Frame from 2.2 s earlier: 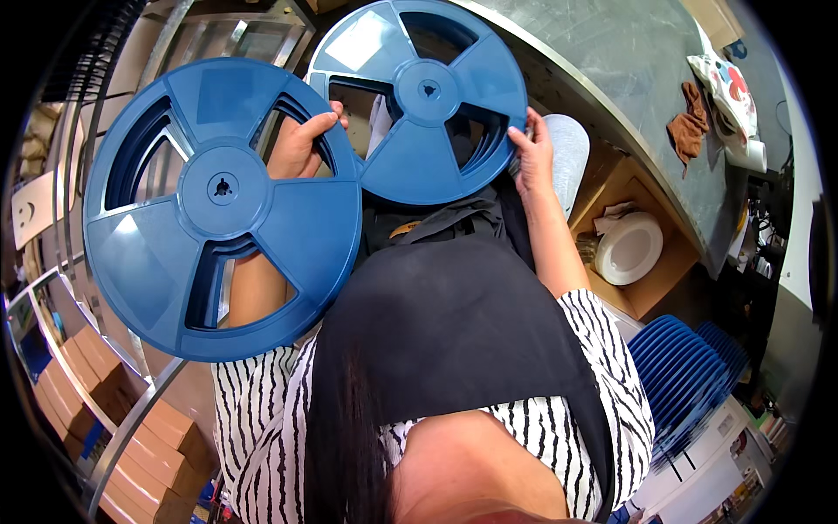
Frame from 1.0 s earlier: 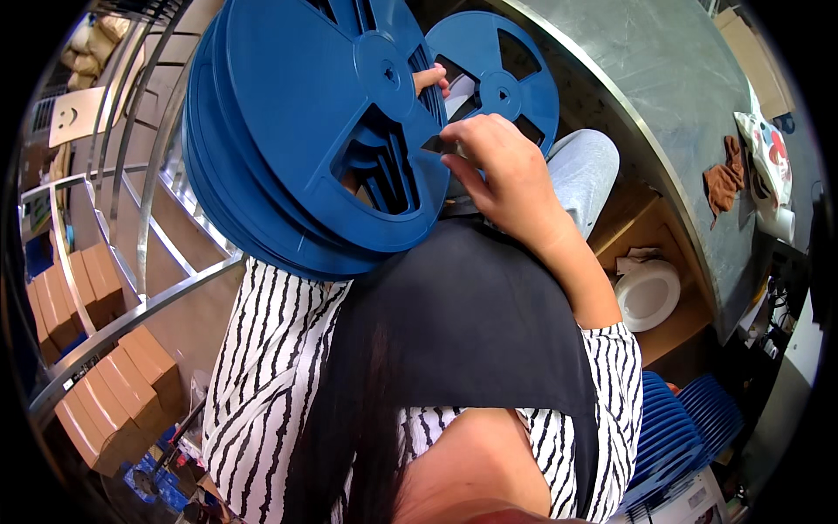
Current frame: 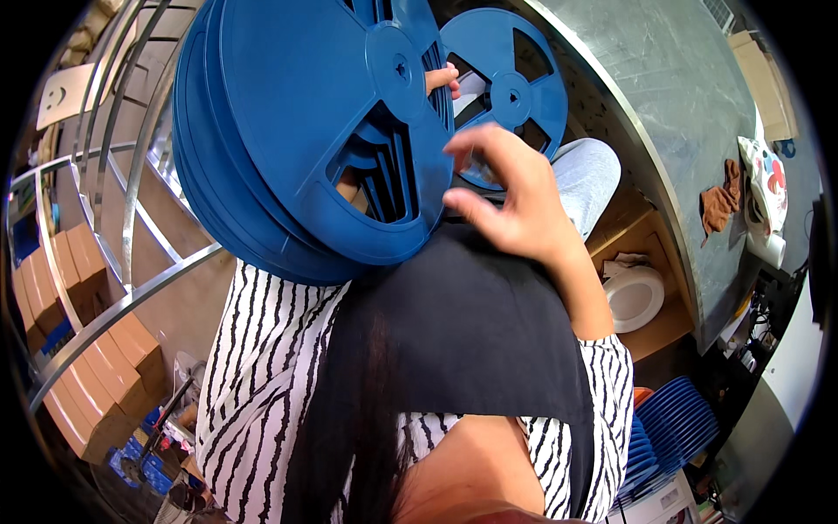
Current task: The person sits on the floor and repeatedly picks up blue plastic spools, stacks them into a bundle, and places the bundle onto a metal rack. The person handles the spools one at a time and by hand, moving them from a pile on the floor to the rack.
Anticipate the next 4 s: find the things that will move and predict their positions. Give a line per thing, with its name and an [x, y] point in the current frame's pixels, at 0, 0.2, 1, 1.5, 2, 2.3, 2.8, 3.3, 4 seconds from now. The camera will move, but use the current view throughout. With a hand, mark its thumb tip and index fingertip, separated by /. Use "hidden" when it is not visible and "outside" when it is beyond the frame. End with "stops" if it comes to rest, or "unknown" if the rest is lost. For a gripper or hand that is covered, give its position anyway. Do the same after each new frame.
stack of blue plastic spools: hidden hidden hidden hidden [292, 121] [290, 121] [281, 117] [279, 120] [270, 143]
blue plastic spool: hidden hidden hidden hidden [318, 90] [304, 101] [292, 107] [290, 109] [279, 128]
blue plastic spool: [504, 97] [504, 97] [504, 97] [504, 97] [504, 97] [497, 97] [483, 95] [481, 95] [474, 90]
small trimming knife: [463, 157] [464, 147] [450, 145] [443, 149] [430, 144] [566, 136] [553, 124] [551, 122] [558, 171]
right hand: [456, 192]/[460, 152] [425, 160]/[432, 150] [413, 164]/[421, 161] [405, 168]/[414, 163] [403, 163]/[411, 157] [544, 125]/[545, 125] [538, 120]/[545, 130] [536, 118]/[541, 129] [565, 142]/[559, 140]

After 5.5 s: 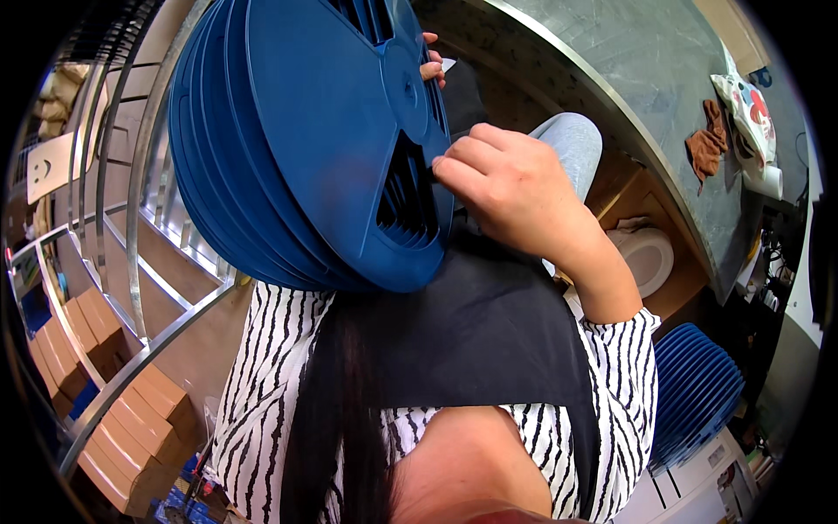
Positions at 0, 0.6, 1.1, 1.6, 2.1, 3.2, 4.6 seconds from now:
stack of blue plastic spools: [308, 144] [300, 142] [293, 147] [293, 137] [394, 90] [285, 132] [430, 82]
blue plastic spool: [360, 124] [327, 129] [316, 135] [316, 119] hidden hidden hidden
small trimming knife: hidden [463, 154] [454, 161] [529, 154] [518, 151] [503, 201] hidden
left hand: [438, 57]/[433, 26] [422, 60]/[420, 30] [423, 62]/[423, 33] [385, 56]/[391, 46] [276, 51]/[282, 48] [216, 5]/[164, 19] [352, 15]/outside
right hand: [469, 184]/[454, 173] [424, 176]/[433, 167] [420, 183]/[429, 178] [505, 129]/[478, 110] [525, 121]/[524, 79] [476, 208]/[443, 190] [513, 79]/[564, 9]

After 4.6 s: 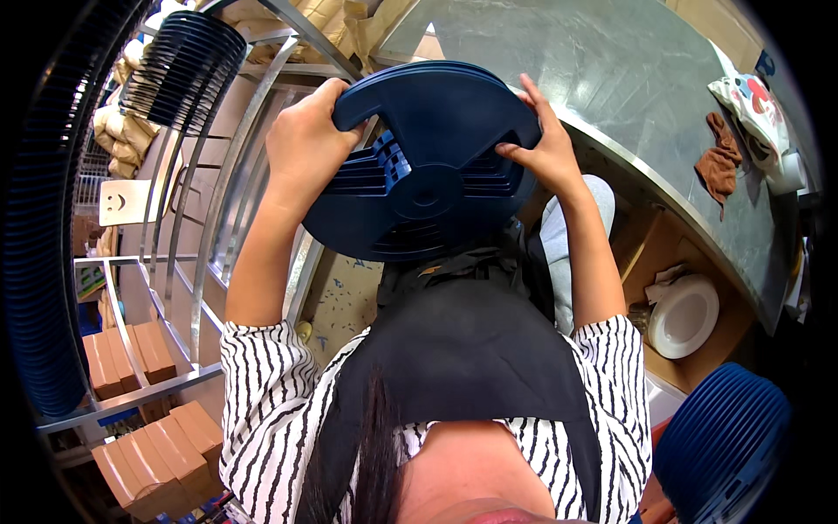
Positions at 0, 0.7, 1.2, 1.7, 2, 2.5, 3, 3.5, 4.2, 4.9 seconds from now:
stack of blue plastic spools: [422, 164] [398, 166] [384, 171] [509, 196] [517, 191] [501, 168] [507, 157] [503, 170] [393, 154] [187, 203]
small trimming knife: hidden hidden [511, 175] hidden hidden hidden hidden hidden hidden [392, 103]
left hand: [356, 120]/[346, 95] [321, 168]/[335, 144] [382, 134]/[378, 116] [552, 315]/[561, 277] [523, 319]/[552, 287] [518, 300]/[541, 280] [529, 298]/[545, 272] [530, 299]/[541, 257] [389, 157]/[388, 112] [98, 205]/[115, 179]
right hand: [496, 149]/[522, 75] [450, 99]/[445, 53] [493, 139]/[469, 129] [571, 216]/[542, 195] [564, 215]/[535, 192] [569, 210]/[540, 184] [568, 181]/[538, 154] [555, 163]/[525, 140] [413, 78]/[393, 86] [362, 76]/[355, 79]

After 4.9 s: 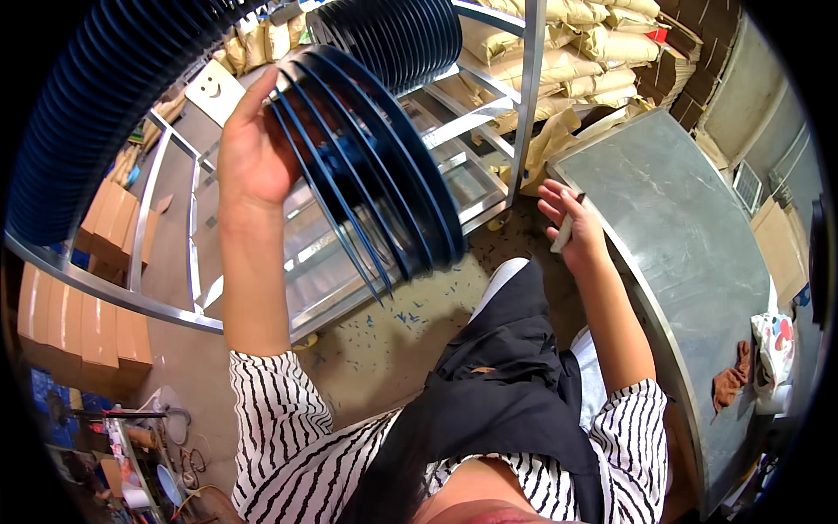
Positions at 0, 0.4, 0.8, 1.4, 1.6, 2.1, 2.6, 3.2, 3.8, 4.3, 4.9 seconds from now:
stack of blue plastic spools: [369, 170] [298, 128] [305, 73] [325, 66] [320, 73] [310, 69] [316, 65] [311, 65] [322, 65] [309, 71] [311, 69]
small trimming knife: [567, 225] [566, 252] [564, 265] [557, 275] [556, 277] [550, 253] [450, 53] [385, 33] [665, 129] [674, 153] hidden
blue plastic spool: hidden hidden hidden hidden hidden hidden hidden [388, 26] [556, 100] [573, 119] [571, 134]
left hand: [274, 73]/[310, 70] [247, 49]/[253, 49] [265, 41]/[274, 34] [292, 35]/[289, 54] [282, 60]/[306, 57] [291, 94]/[312, 87] [288, 99]/[307, 90] [288, 102]/[308, 89] [305, 87]/[326, 82] [314, 90]/[326, 82] [318, 84]/[328, 80]
right hand: [563, 188]/[549, 182] [565, 221]/[555, 216] [563, 238]/[555, 233] [558, 249]/[551, 245] [558, 249]/[551, 245] [544, 230]/[538, 229] [403, 51]/[406, 46] [387, 34]/[395, 26] [650, 121]/[634, 112] [661, 146]/[645, 135] [652, 154]/[643, 143]

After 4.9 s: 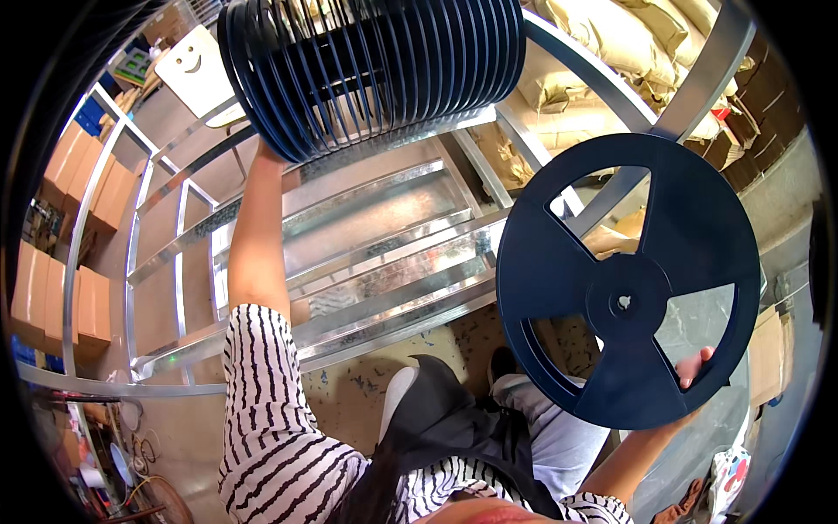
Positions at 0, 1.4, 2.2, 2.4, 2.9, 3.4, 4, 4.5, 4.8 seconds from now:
small trimming knife: hidden [734, 426] [702, 315] [727, 342] hidden hidden hidden hidden hidden
blue plastic spool: [626, 286] [674, 260] [654, 140] [667, 168] [291, 245] [212, 118] [251, 85] [256, 85] [252, 90]
left hand: [287, 98]/[304, 93] [205, 79]/[199, 71] [503, 86]/[521, 54] [408, 113]/[420, 59] [175, 245]/[185, 201] [209, 100]/[247, 84] [247, 70]/[275, 58] [259, 85]/[279, 74] [258, 94]/[280, 82]
right hand: [706, 373]/[704, 345] [729, 413]/[736, 383] [705, 269]/[711, 257] [726, 307]/[731, 289] [463, 343]/[472, 321] [262, 276]/[239, 228] [482, 334]/[473, 317] [390, 61]/[400, 51] [392, 66]/[391, 55]

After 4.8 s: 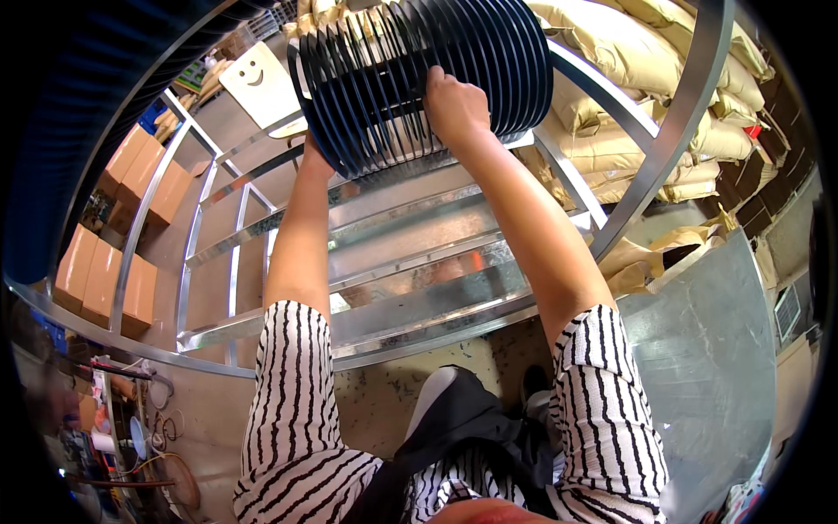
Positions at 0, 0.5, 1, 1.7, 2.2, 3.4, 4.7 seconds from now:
stack of blue plastic spools: [351, 94] [361, 93] [362, 90] [356, 90] [362, 93] [367, 93] [371, 104]
small trimming knife: hidden [759, 328] [749, 416] hidden hidden [712, 438] outside
blue plastic spool: [317, 107] [332, 104] [325, 102] [316, 100] [332, 102] [343, 100] [331, 117]
blue plastic spool: [435, 76] [617, 214] [678, 291] hidden hidden [581, 298] [707, 475]
left hand: [323, 111]/[342, 102] [338, 114]/[365, 114] [339, 125]/[355, 121] [336, 116]/[352, 110] [319, 85]/[344, 84] [306, 81]/[335, 78] [285, 121]/[287, 117]
right hand: [440, 93]/[439, 84] [741, 304]/[747, 280] [738, 407]/[741, 383] unknown

